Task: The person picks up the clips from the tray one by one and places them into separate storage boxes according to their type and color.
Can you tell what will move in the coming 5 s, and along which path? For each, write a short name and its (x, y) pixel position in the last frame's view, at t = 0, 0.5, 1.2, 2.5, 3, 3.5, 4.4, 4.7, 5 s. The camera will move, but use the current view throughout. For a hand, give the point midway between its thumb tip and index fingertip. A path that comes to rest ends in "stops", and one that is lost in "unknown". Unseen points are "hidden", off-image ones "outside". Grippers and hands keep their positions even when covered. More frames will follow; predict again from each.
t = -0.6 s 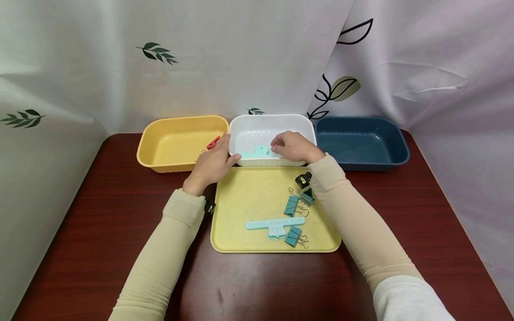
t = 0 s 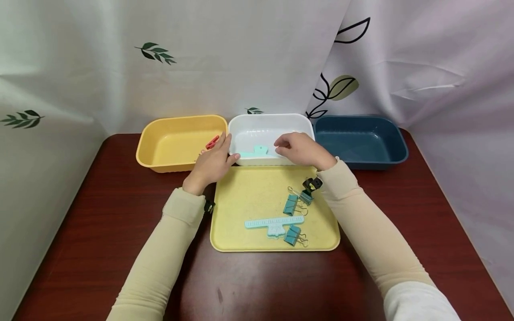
right hand: (272, 147) (280, 157) (288, 172) (298, 222) (295, 224) (295, 224) (294, 222) (291, 220) (289, 220)

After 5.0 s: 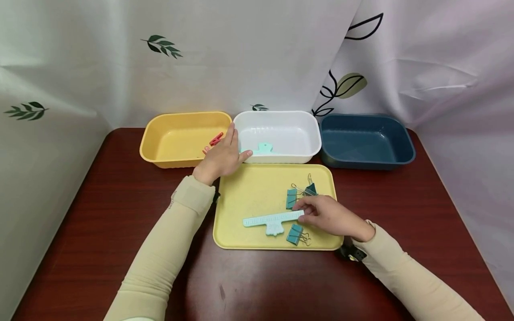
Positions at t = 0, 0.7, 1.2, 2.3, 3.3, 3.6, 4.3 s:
mint green long plastic clip: (274, 221) (273, 220) (275, 216) (278, 190) (283, 165) (283, 158) (286, 138)
right hand: (294, 219) (292, 217) (296, 212) (303, 188) (307, 165) (307, 158) (308, 140)

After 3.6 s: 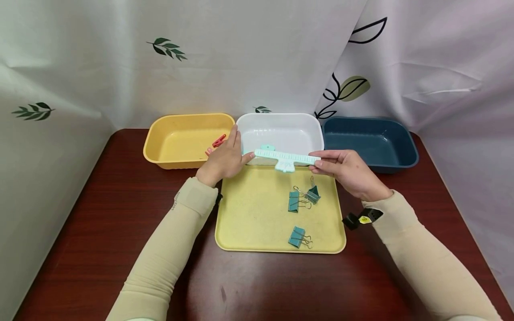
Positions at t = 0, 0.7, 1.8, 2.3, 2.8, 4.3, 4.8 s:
mint green long plastic clip: (286, 160) (289, 140) (281, 126) (277, 127) (273, 129) (269, 136) (269, 137)
right hand: (310, 160) (311, 142) (303, 125) (296, 123) (291, 124) (288, 132) (289, 133)

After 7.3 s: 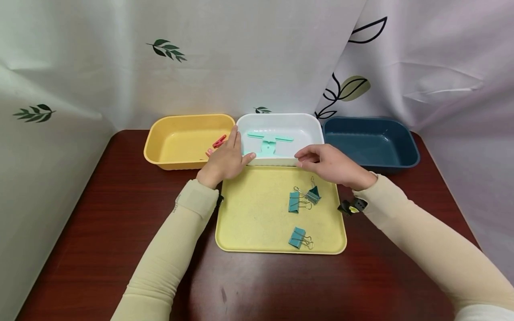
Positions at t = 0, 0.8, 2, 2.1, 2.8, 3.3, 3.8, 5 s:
teal binder clip: (312, 195) (312, 195) (313, 194) (313, 194) (316, 197) (325, 195) (330, 194) (347, 177)
right hand: (295, 161) (305, 178) (310, 197) (310, 197) (315, 194) (325, 193) (331, 191) (350, 173)

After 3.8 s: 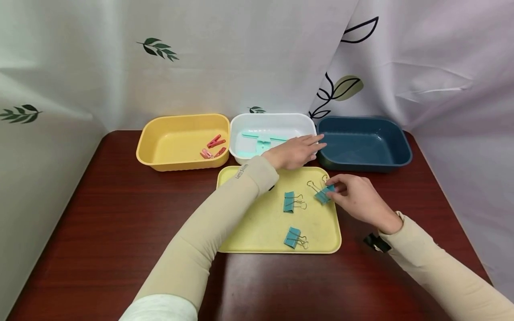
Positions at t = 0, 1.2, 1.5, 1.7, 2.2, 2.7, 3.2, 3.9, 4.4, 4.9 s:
teal binder clip: (324, 193) (341, 177) (343, 170) (346, 165) (350, 154) (347, 146) (339, 141) (334, 144) (333, 146) (333, 148)
right hand: (325, 191) (344, 172) (348, 165) (350, 160) (355, 148) (353, 141) (344, 137) (341, 140) stops

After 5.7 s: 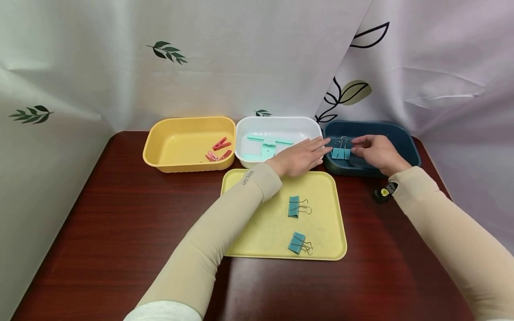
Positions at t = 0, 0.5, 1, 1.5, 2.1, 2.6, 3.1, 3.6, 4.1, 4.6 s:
right hand: (352, 145) (351, 149) (342, 162) (335, 177) (314, 198) (305, 203) (299, 205) (296, 208) (304, 205) (303, 209)

